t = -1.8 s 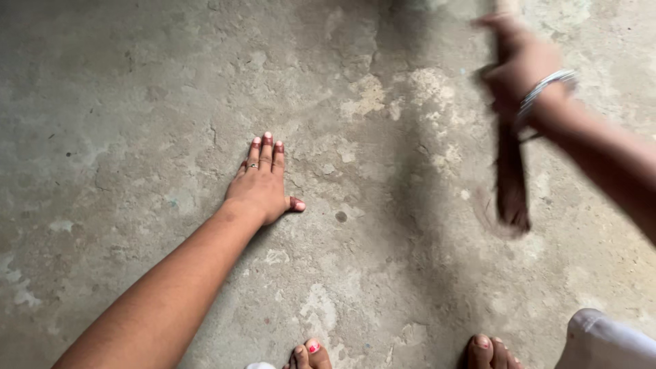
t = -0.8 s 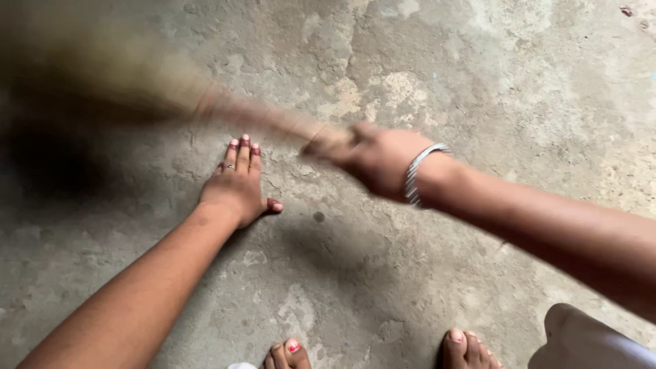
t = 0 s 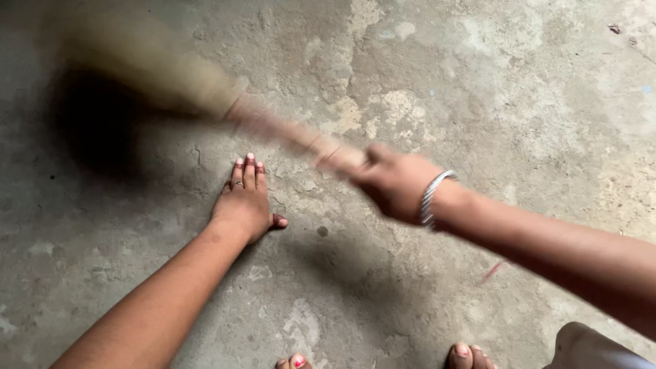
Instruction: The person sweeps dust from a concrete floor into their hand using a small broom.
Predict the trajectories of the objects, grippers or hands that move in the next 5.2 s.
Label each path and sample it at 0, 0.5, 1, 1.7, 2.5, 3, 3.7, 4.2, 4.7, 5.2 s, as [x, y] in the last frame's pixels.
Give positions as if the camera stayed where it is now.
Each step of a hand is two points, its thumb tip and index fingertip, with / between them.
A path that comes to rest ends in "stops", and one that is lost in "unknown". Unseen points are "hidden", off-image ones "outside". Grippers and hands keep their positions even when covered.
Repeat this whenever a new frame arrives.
small straw hand broom: [264, 123] [527, 31] [267, 174] [250, 158] [258, 157] [498, 41] [498, 47] [267, 213] [436, 21] [390, 63]
left hand: [287, 223]/[258, 160] [289, 223]/[257, 162] [287, 224]/[261, 161] [289, 220]/[256, 166] [283, 218]/[256, 171] [283, 211]/[261, 168] [235, 152]/[237, 119] [257, 124]/[251, 86] [260, 106]/[250, 68] [218, 171]/[234, 141]
right hand: [365, 183]/[347, 174] [522, 70]/[522, 93] [361, 200]/[343, 174] [347, 201]/[354, 188] [344, 213]/[350, 207] [482, 91]/[484, 99] [508, 105]/[503, 115] [363, 227]/[351, 207] [446, 97]/[440, 109] [420, 105]/[417, 117]

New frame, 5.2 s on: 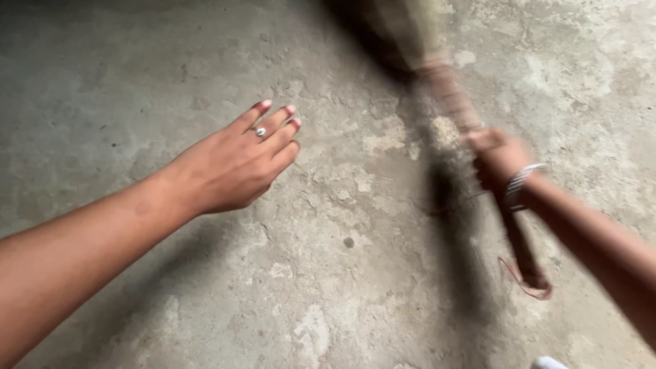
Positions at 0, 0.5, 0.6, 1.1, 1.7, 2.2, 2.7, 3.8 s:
small straw hand broom: [447, 90] [346, 169] [291, 224] [563, 66] [313, 184] [297, 220] [462, 90] [494, 68]
left hand: [267, 166]/[286, 141] [339, 175]/[363, 117] [351, 196]/[377, 137] [277, 158]/[277, 88] [280, 194]/[290, 126] [300, 187]/[301, 102] [269, 194]/[277, 132] [262, 185]/[271, 126]
right hand: [471, 135]/[465, 147] [405, 231]/[394, 202] [383, 258]/[360, 235] [519, 109]/[516, 114] [383, 206]/[381, 190] [367, 244]/[359, 239] [477, 137]/[476, 149] [471, 102]/[470, 112]

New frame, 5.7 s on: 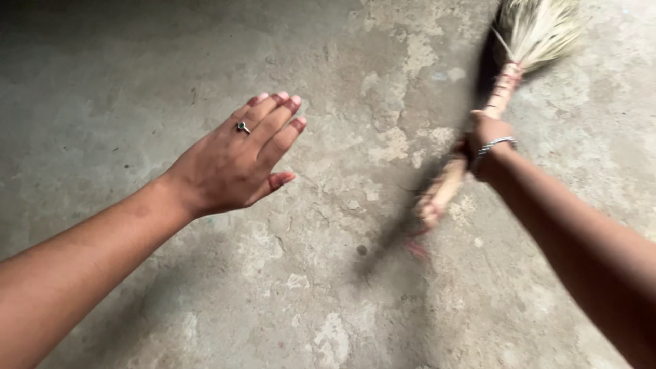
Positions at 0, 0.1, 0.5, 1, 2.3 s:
small straw hand broom: [504, 87] [447, 81] [212, 262] [501, 75] [212, 180]
left hand: [298, 178]/[299, 120] [309, 165]/[307, 104] [327, 155]/[330, 97] [298, 156]/[298, 101] [290, 224]/[295, 184]
right hand: [466, 111]/[467, 124] [421, 133]/[418, 141] [283, 258]/[246, 237] [456, 105]/[470, 100] [312, 199]/[286, 180]

